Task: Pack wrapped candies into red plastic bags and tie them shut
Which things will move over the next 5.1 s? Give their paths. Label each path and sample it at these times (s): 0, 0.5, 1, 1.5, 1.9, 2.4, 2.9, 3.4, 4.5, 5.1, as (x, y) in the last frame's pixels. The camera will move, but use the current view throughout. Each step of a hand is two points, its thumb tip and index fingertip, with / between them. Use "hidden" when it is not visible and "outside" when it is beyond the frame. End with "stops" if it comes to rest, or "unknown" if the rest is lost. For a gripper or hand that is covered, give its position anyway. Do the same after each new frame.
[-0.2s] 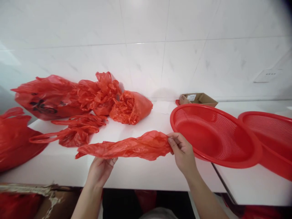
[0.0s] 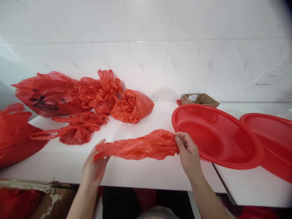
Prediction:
empty red plastic bag: (139, 147) (147, 163) (146, 165) (121, 86) (128, 108) stops
red plastic bag with candies: (75, 134) (75, 134) (75, 134) (75, 134) (75, 138) (108, 143) (142, 142) (146, 150) (129, 157) (123, 159)
left hand: (102, 147)/(103, 142) (131, 155)/(130, 161) (145, 166)/(147, 167) (86, 116)/(88, 114) (69, 137)/(76, 130) (105, 137)/(106, 137) (130, 135)/(127, 139) (138, 142)/(140, 141) (117, 139)/(121, 142) (102, 149)/(110, 141)
right hand: (176, 137)/(173, 137) (176, 136)/(175, 134) (147, 161)/(146, 159) (131, 98)/(127, 91) (131, 115)/(131, 115) (118, 131)/(118, 129) (163, 138)/(163, 142) (157, 141)/(156, 142) (138, 154)/(134, 155) (132, 161)/(126, 160)

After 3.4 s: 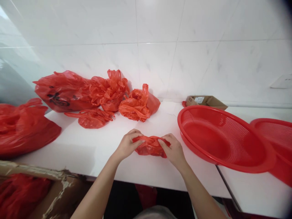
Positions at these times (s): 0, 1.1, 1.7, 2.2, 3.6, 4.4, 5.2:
red plastic bag with candies: (151, 147) (135, 150) (129, 152) (136, 153) (142, 152) (145, 141) (149, 138)
yellow and red candy packet: hidden hidden hidden (145, 149) (145, 149) (149, 139) (151, 129)
left hand: (143, 139)/(145, 138) (124, 134)/(128, 137) (111, 141)/(118, 135) (96, 140)/(98, 137) (134, 157)/(134, 148) (142, 145)/(141, 135) (149, 134)/(149, 133)
right hand: (161, 139)/(161, 140) (143, 149)/(139, 150) (137, 155)/(131, 153) (149, 151)/(150, 149) (147, 160)/(150, 146) (150, 146)/(149, 135) (156, 128)/(155, 126)

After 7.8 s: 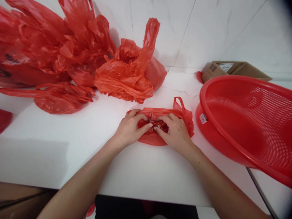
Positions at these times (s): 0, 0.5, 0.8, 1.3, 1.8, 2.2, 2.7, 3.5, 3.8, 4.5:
maroon candy packet with white label: (149, 119) (148, 118) (148, 119) (146, 121) (148, 119) (147, 116) (146, 111) (147, 113) (147, 112) (156, 124)
small red wrapped candy: hidden (153, 132) (153, 132) (156, 133) (167, 117) (167, 118) (161, 119) (158, 123) (158, 126) hidden
left hand: (151, 124)/(148, 122) (146, 122)/(142, 125) (146, 128)/(142, 125) (144, 130)/(143, 123) (147, 126)/(146, 121) (147, 119)/(147, 119) (146, 116)/(141, 120) (148, 118)/(143, 122) (147, 117)/(144, 120) (145, 121)/(150, 114)
right hand: (157, 127)/(157, 121) (153, 135)/(153, 128) (150, 137)/(153, 127) (154, 134)/(156, 130) (160, 120)/(164, 113) (159, 122)/(164, 113) (157, 126)/(158, 112) (158, 131)/(153, 113) (157, 130)/(152, 116) (168, 127)/(163, 130)

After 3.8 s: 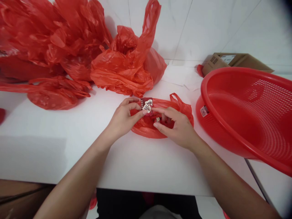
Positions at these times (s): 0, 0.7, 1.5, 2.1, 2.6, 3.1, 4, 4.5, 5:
maroon candy packet with white label: (146, 106) (156, 117) (156, 120) (156, 119) (162, 110) (156, 120) (158, 129) (156, 124) (157, 125)
left hand: (147, 111)/(143, 114) (144, 115)/(150, 108) (152, 113)/(145, 121) (141, 104)/(141, 110) (159, 116)/(160, 115) (159, 120)/(161, 123) (158, 133)/(158, 136) (159, 129)/(158, 131) (162, 130)/(158, 133)
right hand: (157, 124)/(152, 109) (168, 120)/(164, 123) (169, 121)/(163, 122) (167, 116)/(163, 117) (178, 115)/(176, 116) (165, 117)/(163, 109) (165, 112)/(164, 123) (166, 114)/(166, 119) (168, 114)/(167, 122)

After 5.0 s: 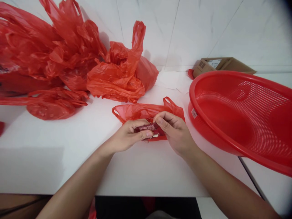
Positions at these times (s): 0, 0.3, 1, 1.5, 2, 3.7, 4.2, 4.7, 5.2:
maroon candy packet with white label: (149, 130) (148, 130) (146, 130) (148, 129) (146, 124) hidden hidden hidden hidden
white paper tissue: (172, 80) (172, 80) (172, 80) (172, 80) (172, 80) (172, 80) (172, 80) (178, 75) (190, 43)
left hand: (154, 133)/(151, 137) (153, 132)/(149, 137) (155, 133)/(148, 137) (155, 133)/(148, 137) (150, 127)/(150, 126) (140, 121)/(149, 121) (136, 128)/(151, 117) (141, 124)/(152, 120) (144, 122)/(153, 123)
right hand: (157, 118)/(157, 126) (158, 117)/(157, 126) (156, 118)/(157, 125) (160, 114)/(157, 126) (156, 119)/(156, 121) (227, 45)/(224, 49) unknown

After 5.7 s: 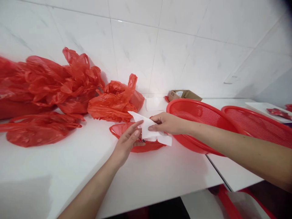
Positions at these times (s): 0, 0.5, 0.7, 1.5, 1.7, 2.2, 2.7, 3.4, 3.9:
white paper tissue: (150, 128) (139, 128) (137, 128) (133, 134) (136, 134) (130, 130) (135, 135) (130, 130) (131, 134)
left hand: (138, 130)/(142, 121) (139, 129)/(144, 132) (135, 125)/(139, 127) (139, 129)/(140, 132) (143, 133)/(142, 136) (134, 124)/(133, 125) (135, 127)/(136, 125) (130, 124)/(131, 121) (133, 127)/(133, 128)
right hand: (150, 130)/(151, 131) (141, 132)/(141, 133) (136, 136)/(134, 135) (136, 121)/(138, 130) (135, 117)/(140, 130) (142, 120)/(135, 113) (137, 124)/(135, 122) (140, 121)/(133, 118) (136, 125)/(131, 120)

